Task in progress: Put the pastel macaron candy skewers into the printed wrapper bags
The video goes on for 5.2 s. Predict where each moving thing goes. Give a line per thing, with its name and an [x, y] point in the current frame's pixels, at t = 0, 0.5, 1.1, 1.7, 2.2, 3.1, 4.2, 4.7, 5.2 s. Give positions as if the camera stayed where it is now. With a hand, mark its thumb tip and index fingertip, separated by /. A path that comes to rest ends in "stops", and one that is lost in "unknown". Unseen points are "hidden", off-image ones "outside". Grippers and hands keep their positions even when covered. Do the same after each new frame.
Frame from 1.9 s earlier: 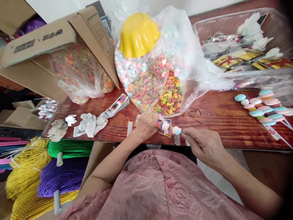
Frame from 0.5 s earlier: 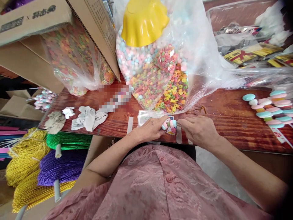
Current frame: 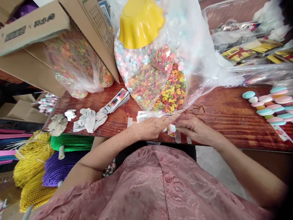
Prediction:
pastel macaron candy skewer: [171, 128] [169, 100] [151, 102] [152, 105] [145, 106] [144, 110] [147, 110] stops
clear printed wrapper bag: [168, 126] [151, 81] [139, 94] [141, 99] [135, 95] [127, 93] [130, 97] [129, 102] [127, 100]
left hand: [161, 130]/[178, 117] [145, 106]/[127, 70] [128, 77]/[142, 90] [133, 87]/[146, 94] [135, 87]/[147, 96] [135, 85]/[138, 93] [130, 89]/[143, 102] [127, 94]/[141, 109] unknown
right hand: [176, 128]/[175, 134] [180, 112]/[175, 118] [167, 116]/[162, 113] [164, 112]/[163, 117] [155, 119]/[155, 124] [151, 119]/[154, 128] [159, 120]/[154, 119] [159, 118]/[164, 126] [154, 121]/[151, 125]

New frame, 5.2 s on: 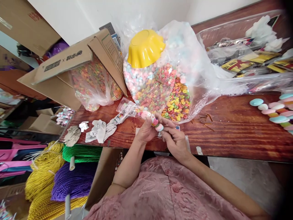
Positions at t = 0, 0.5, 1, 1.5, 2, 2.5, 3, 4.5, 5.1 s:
pastel macaron candy skewer: [154, 122] [151, 122] [153, 124] [153, 126] [154, 128] [154, 127] [153, 126] [151, 129] [150, 126]
clear printed wrapper bag: [136, 112] [139, 115] [140, 115] [140, 116] [141, 117] [142, 115] [142, 119] [141, 119] [145, 119]
right hand: [162, 131]/[159, 135] [165, 132]/[160, 130] [167, 132]/[162, 131] [166, 135]/[162, 137] [160, 135]/[159, 141] [164, 134]/[166, 141] [164, 134]/[162, 138] [160, 140]/[158, 142] [160, 134]/[160, 138]

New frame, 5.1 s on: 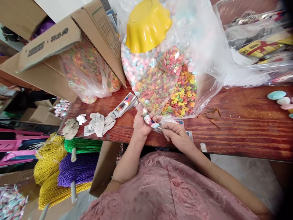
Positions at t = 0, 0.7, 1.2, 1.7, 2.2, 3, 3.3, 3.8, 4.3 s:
pastel macaron candy skewer: [151, 121] [155, 119] [154, 120] [151, 111] [148, 108] [183, 136] [200, 149] [183, 132] [174, 118]
clear printed wrapper bag: [145, 114] [146, 111] [146, 112] [149, 108] [146, 106] [184, 136] [203, 150] [185, 132] [175, 116]
left hand: [140, 103]/[149, 112] [148, 102]/[155, 112] [145, 102]/[152, 110] [157, 106]/[160, 116] [164, 112]/[167, 123] [186, 154]/[171, 157] [179, 144]/[177, 148] [171, 139]/[169, 146] [170, 129]/[167, 132]
right hand: [162, 130]/[162, 134] [165, 127]/[162, 129] [173, 127]/[168, 127] [164, 128]/[160, 130] [166, 127]/[163, 131] [180, 142]/[177, 141] [187, 153]/[172, 143] [205, 127]/[202, 125] [217, 125]/[217, 129]

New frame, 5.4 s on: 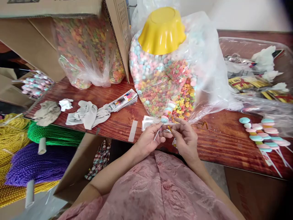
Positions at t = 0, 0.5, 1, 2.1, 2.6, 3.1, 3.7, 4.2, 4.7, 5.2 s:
pastel macaron candy skewer: [168, 112] [175, 114] [176, 117] [174, 122] [179, 126] [203, 179] [206, 200] [178, 151] [177, 143] [176, 136]
clear printed wrapper bag: [168, 111] [175, 114] [176, 117] [174, 120] [180, 125] [207, 183] [209, 203] [179, 153] [177, 146] [175, 139]
gold twist tie: [170, 124] [169, 132] [169, 131] hidden [167, 133] [178, 152] [178, 163] [179, 146] [179, 132] [180, 118]
left hand: [163, 120]/[164, 126] [166, 126]/[167, 132] [168, 128]/[168, 133] [164, 132]/[161, 140] [168, 135]/[164, 143] [177, 162]/[173, 162] [180, 176]/[174, 170] [179, 144]/[177, 143] [182, 111]/[184, 97] [185, 134]/[184, 130]
right hand: [173, 130]/[174, 120] [172, 135]/[171, 128] [172, 133]/[171, 137] [167, 134]/[161, 128] [170, 139]/[172, 138] [187, 164]/[177, 162] [188, 170]/[175, 173] [179, 138]/[178, 141] [180, 120]/[181, 127] [182, 120]/[181, 127]

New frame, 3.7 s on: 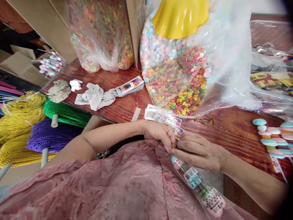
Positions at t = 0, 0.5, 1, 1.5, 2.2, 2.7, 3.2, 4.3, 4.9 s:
pastel macaron candy skewer: [197, 183] [176, 137] [176, 130] [176, 122] [132, 131] hidden hidden hidden hidden
clear printed wrapper bag: [199, 186] [177, 139] [176, 132] [175, 126] [133, 129] hidden hidden hidden hidden
gold twist tie: [174, 149] [178, 133] [181, 119] [184, 105] hidden hidden hidden hidden hidden
left hand: [174, 159]/[169, 154] [178, 129]/[176, 128] [187, 99]/[192, 83] [187, 120]/[186, 118] [131, 134]/[129, 131] [145, 133]/[147, 134] [167, 122]/[172, 120] [165, 126]/[173, 123] [166, 126]/[173, 123]
right hand: [183, 156]/[170, 157] [180, 125]/[179, 129] [183, 108]/[184, 116] [186, 107]/[184, 114] [151, 130]/[150, 127] [177, 132]/[174, 133] [276, 159]/[272, 156] outside outside

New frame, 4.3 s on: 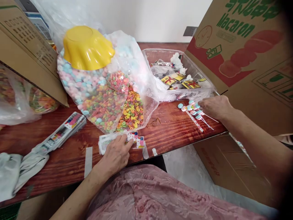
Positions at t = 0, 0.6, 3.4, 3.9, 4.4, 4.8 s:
pastel macaron candy skewer: [194, 105] [195, 104] [184, 122] [170, 127] [156, 133] [143, 138]
left hand: [125, 150]/[132, 142] [126, 150]/[132, 141] [121, 140]/[121, 145] [119, 142]/[119, 147] [120, 141]/[120, 144] [121, 141]/[121, 144]
right hand: [202, 103]/[202, 107] [201, 100]/[207, 102] [189, 113]/[194, 118] unknown

